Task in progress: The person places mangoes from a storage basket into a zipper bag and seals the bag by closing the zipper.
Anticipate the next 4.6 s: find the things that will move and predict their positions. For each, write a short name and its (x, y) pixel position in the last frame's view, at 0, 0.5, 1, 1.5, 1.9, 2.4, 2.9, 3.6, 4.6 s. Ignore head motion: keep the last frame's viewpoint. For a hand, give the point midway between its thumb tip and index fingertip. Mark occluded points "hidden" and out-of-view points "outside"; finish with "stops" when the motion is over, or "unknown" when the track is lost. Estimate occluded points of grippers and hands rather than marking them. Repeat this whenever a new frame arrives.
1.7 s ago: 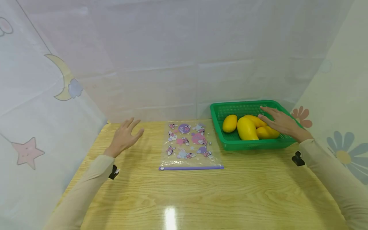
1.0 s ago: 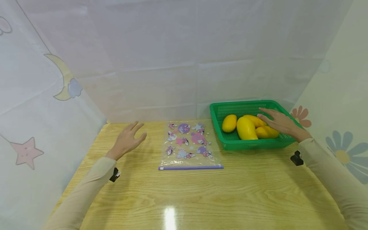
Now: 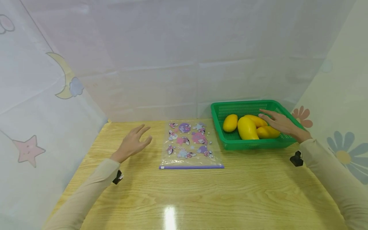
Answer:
left hand: (154, 133) (156, 136) (161, 140) (165, 147) (168, 153) (172, 156) (173, 164) (173, 167) (174, 161)
right hand: (265, 114) (264, 115) (263, 116) (264, 117) (262, 118) (261, 119) (259, 120) (256, 122) (256, 122)

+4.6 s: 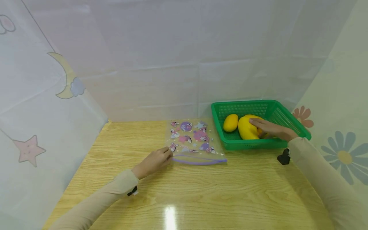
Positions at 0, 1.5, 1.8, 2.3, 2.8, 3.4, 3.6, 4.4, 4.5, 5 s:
large yellow mango: (248, 129) (248, 129) (248, 129) (249, 128) (251, 126) (251, 124) stops
right hand: (255, 121) (254, 126) (256, 126) (258, 126) (258, 127) (260, 121) (261, 121) (264, 119) (264, 119) (267, 117)

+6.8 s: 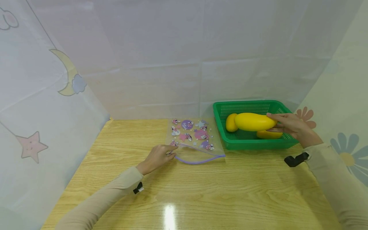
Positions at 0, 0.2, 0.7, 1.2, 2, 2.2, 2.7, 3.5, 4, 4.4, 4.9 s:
large yellow mango: (255, 122) (254, 122) (252, 124) (249, 124) (240, 128) (239, 128) (235, 130) (227, 134) (224, 135) (222, 138) (218, 142)
right hand: (272, 117) (272, 116) (270, 118) (267, 119) (258, 121) (256, 122) (253, 123) (245, 128) (242, 130) (238, 134) (235, 136)

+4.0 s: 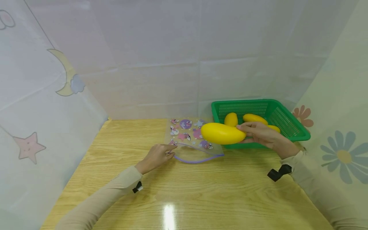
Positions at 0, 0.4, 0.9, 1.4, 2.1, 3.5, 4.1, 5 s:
large yellow mango: (223, 134) (220, 137) (216, 141) (212, 144) (208, 148) (200, 155) stops
right hand: (240, 129) (236, 133) (233, 135) (230, 139) (225, 143) (216, 152) (214, 153) (212, 153)

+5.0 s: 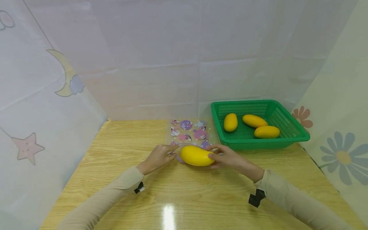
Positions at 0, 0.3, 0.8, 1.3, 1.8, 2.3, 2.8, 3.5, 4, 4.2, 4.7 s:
right hand: (212, 154) (210, 156) (209, 157) (208, 156) (209, 153) (209, 153) (210, 153) (209, 155) (208, 154) (208, 153) (204, 152)

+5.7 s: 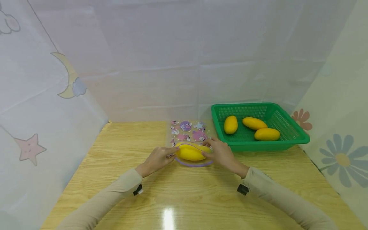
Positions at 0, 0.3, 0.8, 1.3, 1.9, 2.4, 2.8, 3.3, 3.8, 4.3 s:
right hand: (206, 151) (207, 149) (209, 145) (215, 141) (217, 136) (222, 130) (224, 127) (227, 124) (231, 123) (235, 119)

